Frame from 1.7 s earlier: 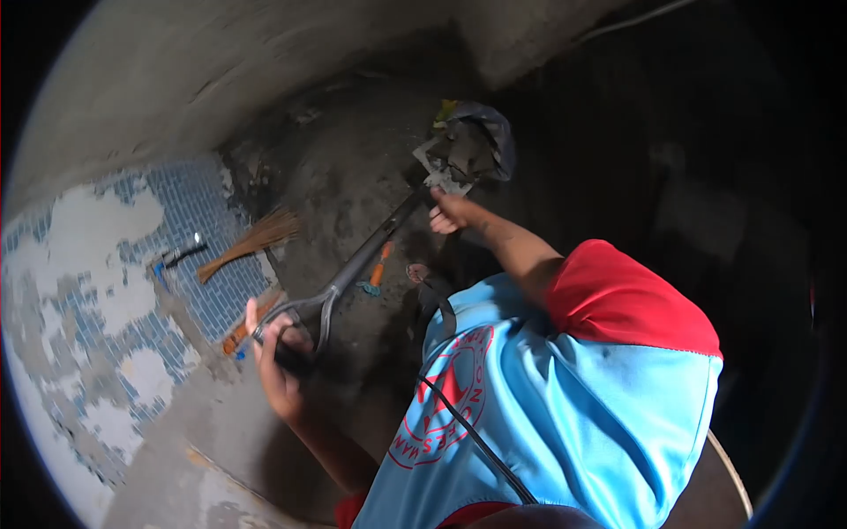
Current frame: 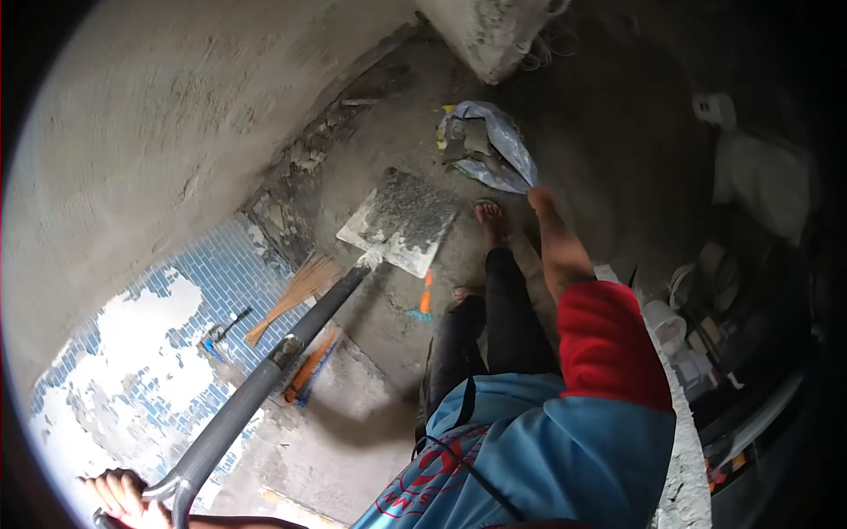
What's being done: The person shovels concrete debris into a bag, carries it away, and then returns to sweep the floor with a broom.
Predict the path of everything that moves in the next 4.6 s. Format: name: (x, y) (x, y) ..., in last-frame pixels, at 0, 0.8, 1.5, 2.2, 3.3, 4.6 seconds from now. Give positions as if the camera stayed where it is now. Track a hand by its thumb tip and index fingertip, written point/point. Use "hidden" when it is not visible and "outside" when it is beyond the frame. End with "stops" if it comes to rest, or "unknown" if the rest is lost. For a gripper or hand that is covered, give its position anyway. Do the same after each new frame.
metal shovel with black D-handle: (294, 344) (321, 279) (311, 270) (305, 292) (336, 406) (165, 320)
green and yellow plastic sack: (487, 145) (482, 152) (480, 143) (481, 138) (477, 129) (477, 129)
left hand: (113, 513)/(127, 505) (253, 380)/(268, 384) (239, 367)/(254, 371) (247, 376)/(264, 378) (345, 417)/(349, 417) (152, 312)/(155, 315)
right hand: (527, 187)/(529, 187) (453, 108)/(453, 108) (454, 90)/(450, 92) (458, 165)/(461, 161) (438, 342)/(458, 334) (42, 267)/(44, 248)

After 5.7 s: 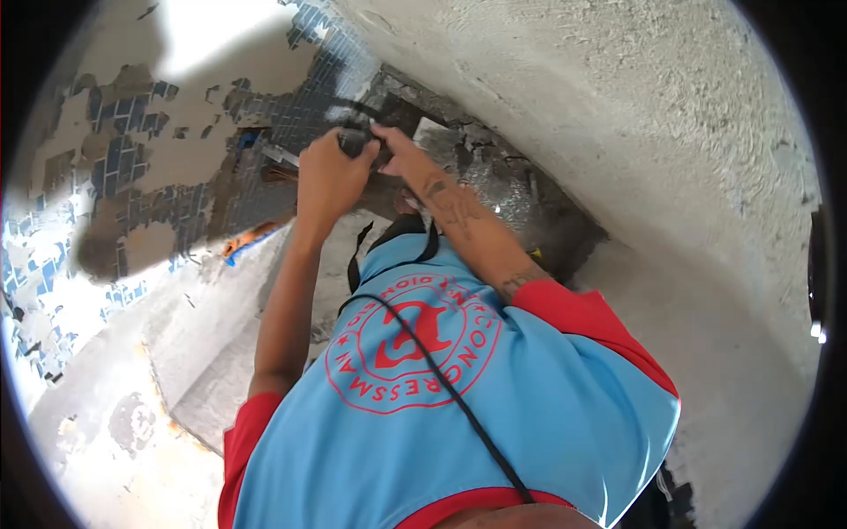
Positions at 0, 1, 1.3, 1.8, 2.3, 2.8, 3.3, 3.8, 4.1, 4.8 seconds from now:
metal shovel with black D-handle: (377, 145) (487, 163) (508, 211) (451, 289) (370, 272) (394, 217) (403, 215) (391, 251) (389, 269) (449, 316)
left hand: (378, 145)/(360, 145) (561, 229)/(550, 213) (566, 300)/(561, 282) (486, 351)/(472, 342) (304, 324)/(314, 336) (304, 276)/(312, 288) (324, 266)/(331, 276) (288, 301)/(294, 315) (259, 298)/(266, 313) (350, 321)/(344, 335)
right hand: (386, 122)/(377, 133) (478, 149)/(474, 154) (508, 198)/(502, 204) (442, 244)/(442, 255) (358, 266)/(357, 268) (372, 231)/(374, 230) (407, 203)/(407, 207) (392, 245)/(391, 246) (382, 262)/(382, 262) (451, 287)/(450, 290)

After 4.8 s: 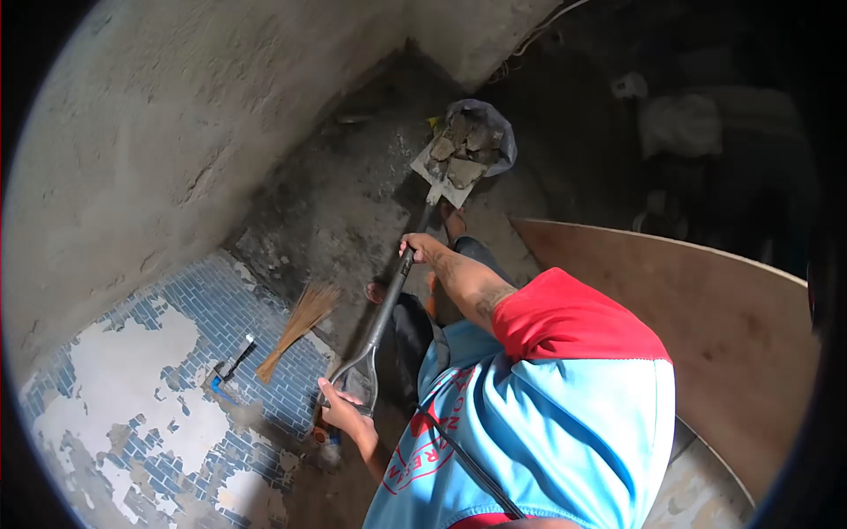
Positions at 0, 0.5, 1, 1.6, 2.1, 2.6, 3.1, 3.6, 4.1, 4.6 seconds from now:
metal shovel with black D-handle: (408, 258) (443, 223) (522, 227) (528, 264) (395, 355) (288, 306) (242, 242) (304, 168) (296, 164) (314, 152)
left hand: (321, 383)/(339, 395) (383, 311)/(390, 335) (673, 318)/(627, 258) outside/(530, 487) outside (219, 395)/(235, 399) (165, 303)/(178, 313) (219, 220)/(231, 229) (228, 214)/(235, 223) (250, 195)/(259, 205)
right hand: (400, 240)/(401, 242) (416, 192)/(415, 195) (458, 185)/(466, 189) (463, 212)/(458, 223) (380, 286)/(383, 290) (316, 274)/(315, 270) (263, 239)/(269, 232) (330, 155)/(336, 155) (322, 145)/(315, 153) (339, 134)/(336, 138)

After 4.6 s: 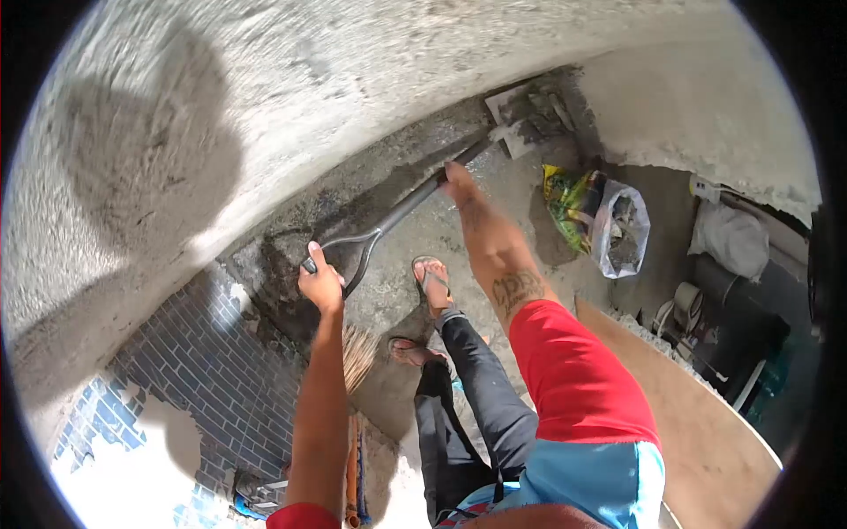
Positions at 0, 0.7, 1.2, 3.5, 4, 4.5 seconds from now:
metal shovel with black D-handle: (426, 190) (494, 303) (510, 435) (681, 386) (573, 390) (560, 233)
left hand: (313, 245)/(327, 266) (360, 431)/(373, 424) outside unknown
right hand: (446, 162)/(440, 165) (476, 301)/(480, 296) (482, 404)/(482, 400) (577, 304)/(571, 304) (563, 275)/(559, 278) (636, 258)/(630, 257)

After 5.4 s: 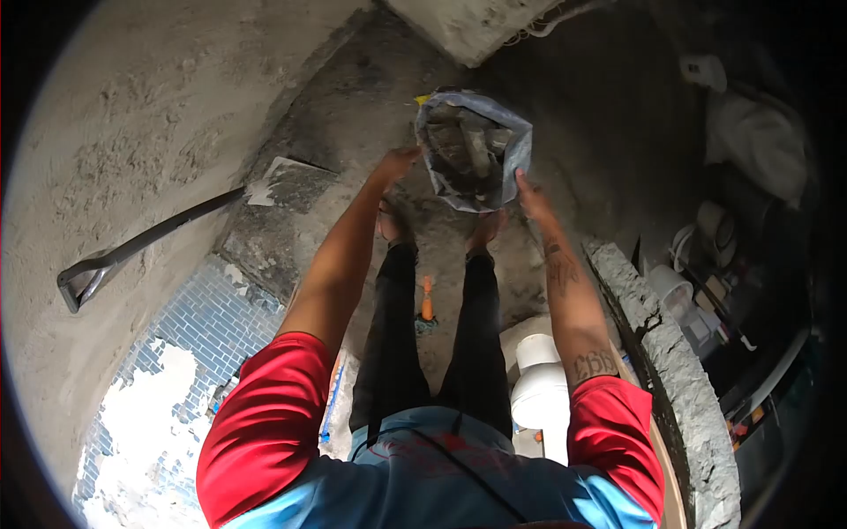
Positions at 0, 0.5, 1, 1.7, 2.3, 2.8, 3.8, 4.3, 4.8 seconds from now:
green and yellow plastic sack: (474, 149) (455, 150) (459, 153) (474, 159) (477, 161) (500, 167) (692, 230) (760, 194) (713, 130)
left hand: (416, 150)/(415, 154) (393, 169)/(389, 176) (419, 120)/(398, 106) (454, 115)/(437, 116) (427, 119)/(409, 115) (483, 143)/(475, 137) (737, 218)/(725, 225) unknown
right hand: (519, 173)/(528, 188) (508, 177)/(503, 182) (523, 207)/(512, 204) (528, 210)/(515, 209) (524, 194)/(524, 196) (557, 205)/(547, 197) (728, 274)/(710, 274) (784, 266)/(774, 262) (730, 173)/(729, 172)

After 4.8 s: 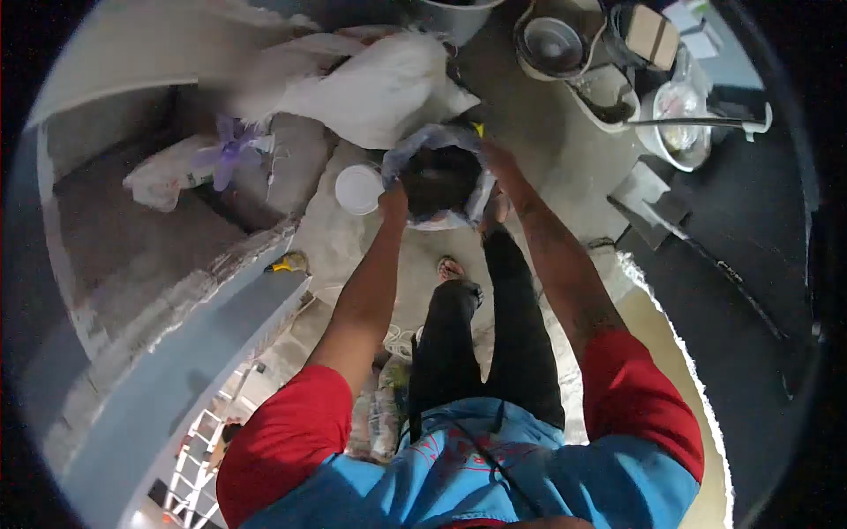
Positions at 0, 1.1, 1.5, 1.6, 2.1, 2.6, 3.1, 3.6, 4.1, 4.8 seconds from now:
metal shovel with black D-handle: (530, 490) (530, 490) (530, 490) (530, 490) (530, 490) (530, 490) (530, 490) (540, 494) (617, 509) (673, 469)
green and yellow plastic sack: (438, 176) (459, 244) (459, 244) (459, 244) hidden hidden hidden hidden hidden hidden
right hand: (482, 160)/(479, 146) (430, 457)/(416, 445) outside outside outside outside outside (544, 518)/(540, 512) (627, 524)/(624, 523) (577, 498)/(580, 499)

